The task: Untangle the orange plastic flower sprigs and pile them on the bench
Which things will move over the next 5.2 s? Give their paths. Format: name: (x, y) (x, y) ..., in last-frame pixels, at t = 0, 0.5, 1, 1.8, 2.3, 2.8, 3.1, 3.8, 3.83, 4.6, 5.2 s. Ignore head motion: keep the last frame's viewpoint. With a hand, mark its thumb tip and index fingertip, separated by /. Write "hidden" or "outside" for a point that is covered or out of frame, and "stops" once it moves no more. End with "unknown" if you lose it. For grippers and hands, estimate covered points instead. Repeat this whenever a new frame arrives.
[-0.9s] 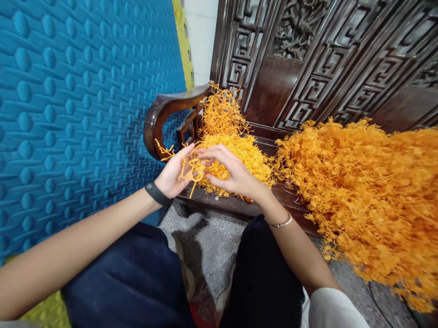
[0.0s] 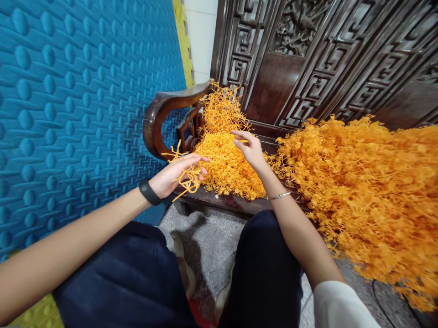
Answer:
bare orange plastic stem: (186, 175) (182, 169) (179, 176) (185, 178) (181, 184) (185, 177) (181, 177) (253, 118) (251, 117) (266, 136) (302, 105)
left hand: (201, 158)/(210, 161) (194, 156)/(204, 151) (200, 166)/(200, 162) (202, 164)/(201, 162) (198, 170)/(198, 165) (188, 150)/(200, 158) (186, 149)/(200, 155) (198, 166)/(200, 157) (200, 169)/(201, 159) (252, 185)/(244, 182) (275, 101)/(266, 111)
right hand: (234, 141)/(229, 135) (200, 174)/(192, 166) (205, 174)/(210, 170) (217, 150)/(221, 149) (236, 137)/(238, 134) (233, 138)/(230, 135) (199, 196)/(196, 179) (261, 143)/(250, 130) (261, 144)/(250, 129) (266, 150)/(263, 125) (290, 148)/(286, 135)

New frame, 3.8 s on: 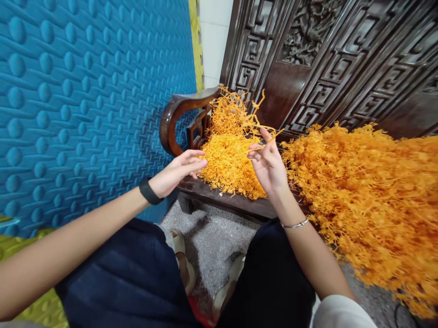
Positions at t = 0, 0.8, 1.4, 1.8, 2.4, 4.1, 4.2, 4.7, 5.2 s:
bare orange plastic stem: (257, 118) (270, 136) (303, 110) (285, 40) (259, 79) hidden hidden hidden hidden
orange plastic flower sprig: hidden hidden hidden hidden hidden hidden hidden (362, 136) outside
left hand: (208, 164)/(209, 156) (256, 181)/(248, 179) (280, 105)/(271, 114) (260, 51)/(252, 60) unknown
right hand: (265, 144)/(256, 130) (269, 150)/(267, 127) (292, 150)/(289, 138) (276, 153)/(271, 144) (277, 154)/(271, 148) (370, 175)/(370, 175) (394, 159)/(410, 151) (364, 128)/(359, 130) outside

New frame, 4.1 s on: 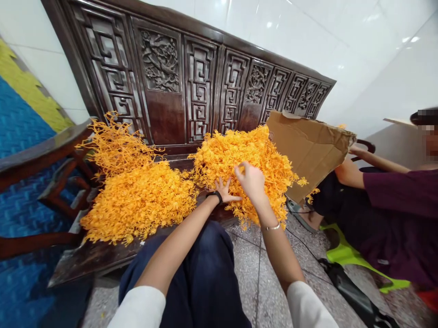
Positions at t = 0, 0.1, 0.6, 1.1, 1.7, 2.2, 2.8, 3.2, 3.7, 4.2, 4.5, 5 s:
orange plastic flower sprig: hidden hidden (229, 141) (251, 110) (259, 87) (254, 81) (227, 173) (224, 164) (219, 167) (197, 183) (187, 188) (174, 203)
left hand: (244, 199)/(232, 179) (242, 199)/(228, 178) (234, 202)/(235, 185) (231, 201)/(232, 183) (232, 204)/(233, 187) (232, 204)/(233, 188) (227, 159)/(225, 171) (224, 159)/(217, 166) (223, 168)/(213, 177) (196, 181)/(182, 194) (183, 182)/(166, 196) (170, 199)/(154, 217)
right hand: (235, 170)/(236, 169) (241, 155)/(245, 148) (227, 135)/(227, 137) (272, 72)/(264, 79) outside outside (213, 194)/(205, 197) (228, 156)/(238, 136) (233, 141)/(235, 131) (239, 145)/(245, 131) (237, 146)/(240, 133) (231, 148)/(236, 136)

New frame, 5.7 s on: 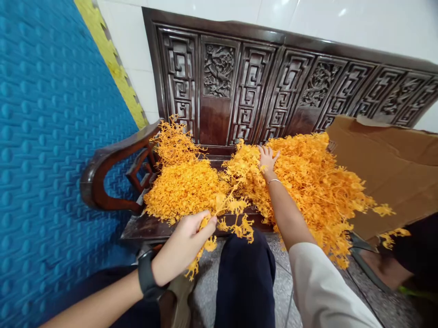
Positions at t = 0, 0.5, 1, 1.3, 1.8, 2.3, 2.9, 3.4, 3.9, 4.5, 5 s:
orange plastic flower sprig: (220, 217) (195, 268) (167, 250) (158, 265) (132, 282) (119, 293) (160, 250) (141, 247) (154, 252) (156, 244) (158, 240)
left hand: (217, 216)/(203, 230) (195, 256)/(178, 279) (181, 223)/(161, 235) (174, 216)/(161, 227) (108, 204)/(139, 237) (141, 246)/(166, 236) (165, 224)/(159, 226) (157, 203)/(158, 212) (170, 195)/(170, 205) (169, 202)/(167, 208) (164, 198)/(163, 199)
right hand: (259, 158)/(258, 147) (259, 153)/(264, 147) (265, 142)/(270, 132) (217, 159)/(214, 154) (154, 246)/(157, 245) (154, 248)/(152, 250) (158, 207)/(162, 207) (151, 200)/(155, 193) (175, 181)/(176, 181) (197, 171)/(196, 167) (169, 198)/(168, 192)

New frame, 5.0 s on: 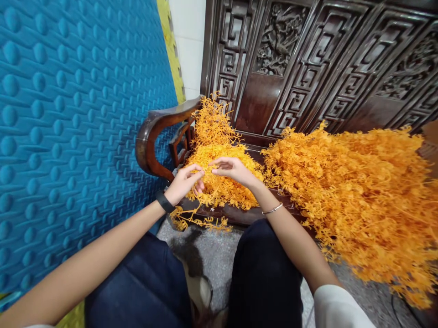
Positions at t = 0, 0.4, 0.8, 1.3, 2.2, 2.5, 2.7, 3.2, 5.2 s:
orange plastic flower sprig: (196, 214) (192, 215) (189, 219) (190, 212) (197, 217) (197, 215) (198, 213) hidden (189, 226)
left hand: (206, 173)/(203, 174) (212, 177)/(199, 184) (212, 170)/(202, 177) (209, 168)/(201, 176) (208, 173)/(207, 178) unknown
right hand: (211, 173)/(210, 168) (213, 165)/(214, 166) (214, 155)/(215, 159) (211, 154)/(211, 159) (205, 176)/(209, 175) (208, 166)/(214, 167) (210, 161)/(214, 162) (233, 144)/(233, 146) (243, 145)/(241, 146)

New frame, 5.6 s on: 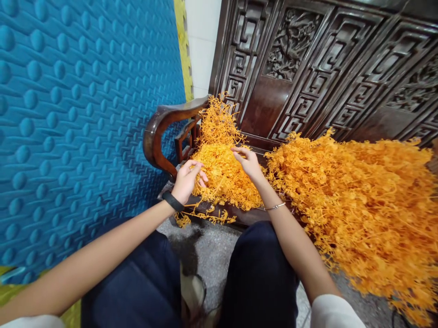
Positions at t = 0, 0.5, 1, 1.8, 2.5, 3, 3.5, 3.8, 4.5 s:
orange plastic flower sprig: (196, 210) (197, 216) (203, 209) (208, 213) (207, 211) (209, 217) (211, 209) (208, 206) (219, 212)
left hand: (202, 165)/(203, 167) (222, 181)/(213, 180) (219, 173)/(219, 179) (219, 179)/(219, 181) (213, 174)/(213, 175) (214, 181)/(214, 184) (214, 175)/(211, 176) (212, 174)/(209, 178) (221, 177)/(220, 184)
right hand: (232, 156)/(229, 154) (214, 170)/(216, 169) (221, 159)/(227, 164) (236, 155)/(235, 153) (217, 164)/(220, 167) (260, 148)/(262, 149) (233, 160)/(230, 159) (216, 172)/(220, 172) (253, 156)/(259, 155)

